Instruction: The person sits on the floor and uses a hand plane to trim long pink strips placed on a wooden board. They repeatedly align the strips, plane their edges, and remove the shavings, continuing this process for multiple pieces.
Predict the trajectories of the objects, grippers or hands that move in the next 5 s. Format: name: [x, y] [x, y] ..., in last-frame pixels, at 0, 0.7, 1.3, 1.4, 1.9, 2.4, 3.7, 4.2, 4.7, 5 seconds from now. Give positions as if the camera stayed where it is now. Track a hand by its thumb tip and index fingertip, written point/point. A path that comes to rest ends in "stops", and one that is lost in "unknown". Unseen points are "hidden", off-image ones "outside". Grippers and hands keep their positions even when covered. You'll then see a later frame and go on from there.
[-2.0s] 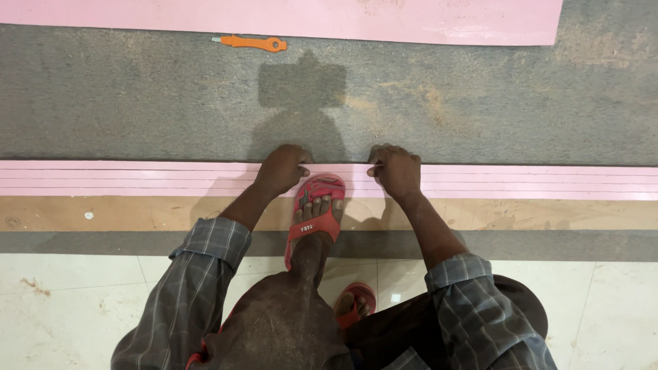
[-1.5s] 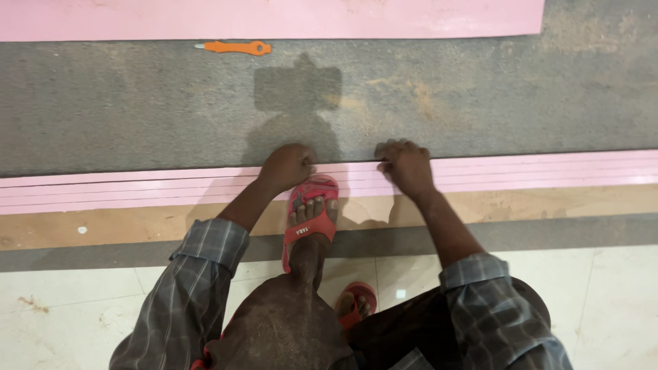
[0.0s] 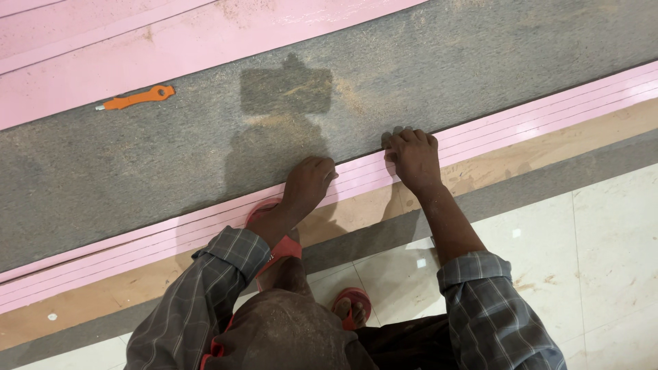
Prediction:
metal hand plane with red handles: hidden [448, 254] [448, 254] [448, 254] [448, 254] [448, 254] [438, 231] [537, 271] [632, 257] [557, 198]
long narrow pink laminate strip: [355, 163] [364, 161] [387, 154] [393, 152] [396, 153] [403, 151] [420, 141] [429, 152] [561, 95] [561, 95]
left hand: [338, 176]/[329, 172] [352, 170]/[347, 163] [375, 166]/[372, 152] [380, 163]/[377, 152] [377, 164]/[374, 154] [381, 165]/[377, 155] [308, 163]/[308, 143] [385, 180]/[392, 158] [406, 144]/[419, 129] [465, 132]/[491, 125]
right hand: [390, 154]/[391, 145] [390, 153]/[391, 149] [411, 148]/[411, 136] [414, 145]/[414, 139] [413, 147]/[412, 141] [436, 141]/[437, 135] [425, 242]/[430, 230] [503, 236]/[510, 239] [586, 229]/[576, 234] [514, 187]/[511, 199]

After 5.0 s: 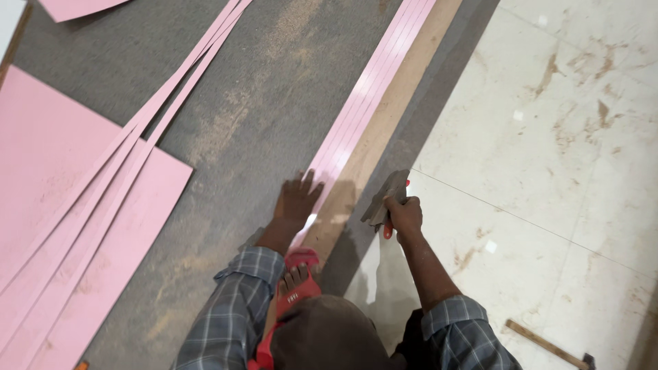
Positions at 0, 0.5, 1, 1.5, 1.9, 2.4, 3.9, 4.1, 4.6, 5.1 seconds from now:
metal hand plane with red handles: [392, 196] [388, 160] [396, 108] [401, 81] [397, 70] [411, 83] [415, 70] stops
long narrow pink laminate strip: [318, 158] [318, 158] [318, 158] [318, 158] [318, 158] [318, 158] [256, 259] [248, 272] stops
left hand: [313, 198]/[324, 179] [324, 201]/[335, 179] [335, 214]/[330, 181] [255, 294]/[223, 270] [283, 298]/[252, 294] [301, 274]/[281, 257] [299, 218]/[289, 216] [291, 233]/[282, 233] [294, 230]/[285, 230] [298, 221]/[287, 223]
right hand: [386, 196]/[399, 201] [375, 178]/[397, 184] [380, 126]/[403, 130] [382, 85]/[408, 70] [385, 73]/[405, 65] [413, 103]/[416, 90] [313, 192]/[310, 185] [302, 207]/[299, 202] stops

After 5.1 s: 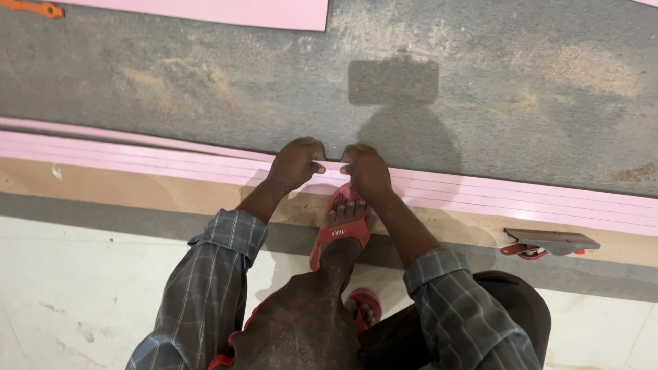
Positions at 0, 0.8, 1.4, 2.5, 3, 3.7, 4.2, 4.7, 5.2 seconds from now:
metal hand plane with red handles: [549, 243] [549, 243] [549, 243] [549, 243] [549, 243] [526, 242] [539, 239] [532, 231] [520, 215]
long narrow pink laminate strip: [252, 155] [291, 161] [320, 167] [356, 168] [392, 175] [402, 171] [395, 172] [351, 174] [530, 202]
left hand: [323, 171]/[317, 161] [362, 176]/[359, 167] [391, 178]/[390, 166] [457, 193]/[459, 179] [462, 192]/[459, 181] [459, 181]/[456, 177] [457, 186]/[459, 173] [424, 179]/[424, 161] [492, 246]/[488, 240]
right hand: [344, 170]/[348, 161] [387, 178]/[394, 168] [405, 180]/[411, 172] [483, 190]/[489, 180] [482, 189]/[492, 188] [537, 229]/[565, 225] [494, 214]/[511, 211] [486, 217]/[529, 214] [467, 203]/[522, 194]

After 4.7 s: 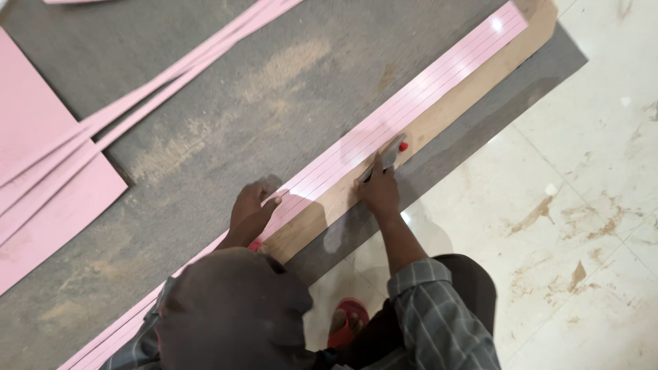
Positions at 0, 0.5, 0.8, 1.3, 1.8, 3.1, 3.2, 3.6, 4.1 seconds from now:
metal hand plane with red handles: [383, 161] [374, 158] [377, 162] [380, 165] [418, 118] [395, 48] stops
long narrow pink laminate strip: [211, 248] [307, 162] stops
left hand: [278, 202]/[269, 192] [339, 202]/[337, 200] [342, 178]/[339, 165] [359, 162]/[364, 128] [362, 171]/[363, 136] [343, 173]/[334, 143] [317, 175]/[313, 157] [276, 246]/[261, 239] [325, 204]/[311, 190]
right hand: [357, 181]/[381, 152] [344, 183]/[369, 144] [354, 183]/[366, 156] [365, 178]/[394, 163] [412, 127]/[423, 115] [393, 145]/[405, 101] [392, 145]/[399, 101] [390, 145]/[391, 109] [395, 128]/[397, 109]

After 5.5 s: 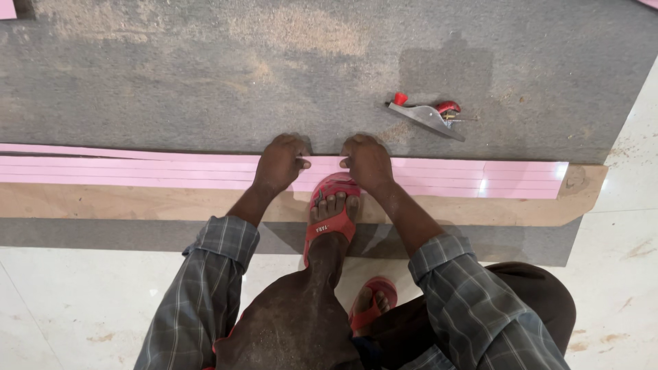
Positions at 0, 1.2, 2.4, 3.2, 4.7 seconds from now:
long narrow pink laminate strip: [226, 158] [286, 161] [340, 165] [366, 169] [381, 160]
left hand: [307, 164]/[303, 157] [365, 168]/[362, 156] [439, 174]/[440, 157] [434, 170]/[433, 157] [450, 176]/[451, 162]
right hand: [345, 162]/[347, 157] [392, 166]/[397, 155] [469, 169]/[478, 157] [491, 186]/[505, 172] [491, 172]/[497, 160]

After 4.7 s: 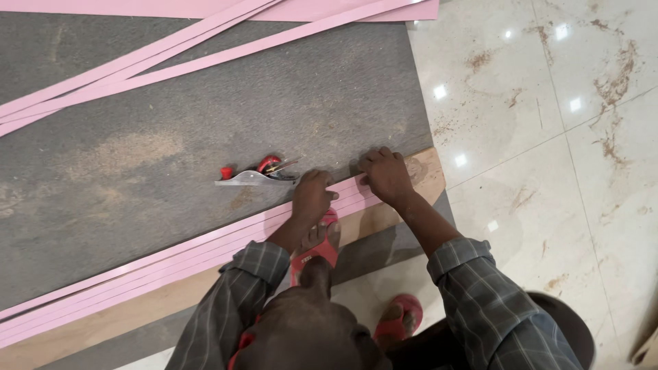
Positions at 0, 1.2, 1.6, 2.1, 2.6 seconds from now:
long narrow pink laminate strip: [195, 241] [223, 223] [221, 226] [163, 248] [104, 250]
left hand: [336, 196]/[330, 185] [340, 178]/[339, 169] [337, 179]/[338, 174] [294, 191]/[277, 175] [103, 236]/[120, 224]
right hand: [364, 181]/[363, 168] [419, 147]/[417, 142] [414, 149]/[403, 146] [391, 152]/[388, 149] [381, 92]/[381, 90]

